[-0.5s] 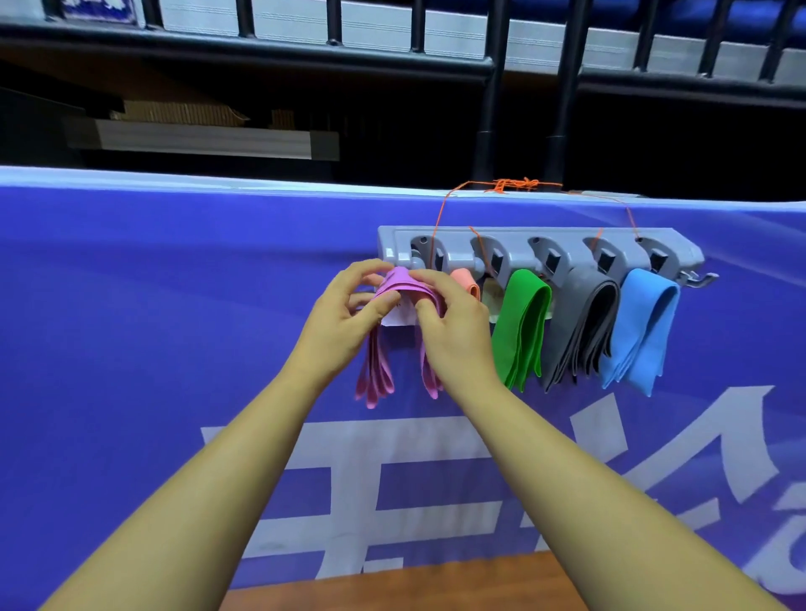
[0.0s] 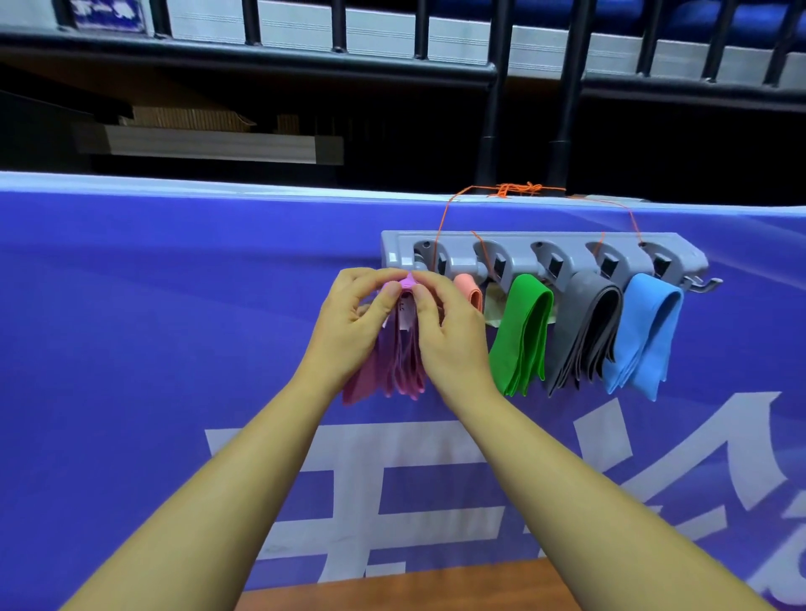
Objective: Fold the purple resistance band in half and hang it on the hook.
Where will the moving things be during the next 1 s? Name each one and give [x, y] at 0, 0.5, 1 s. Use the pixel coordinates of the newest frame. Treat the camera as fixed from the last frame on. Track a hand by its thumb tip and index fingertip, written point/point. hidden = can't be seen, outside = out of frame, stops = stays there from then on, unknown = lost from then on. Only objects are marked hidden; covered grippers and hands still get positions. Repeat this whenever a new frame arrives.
left hand: [397, 284]/[410, 272] [399, 303]/[407, 275] [390, 312]/[397, 285]
right hand: [424, 285]/[408, 275] [427, 299]/[413, 282] [426, 310]/[415, 299]

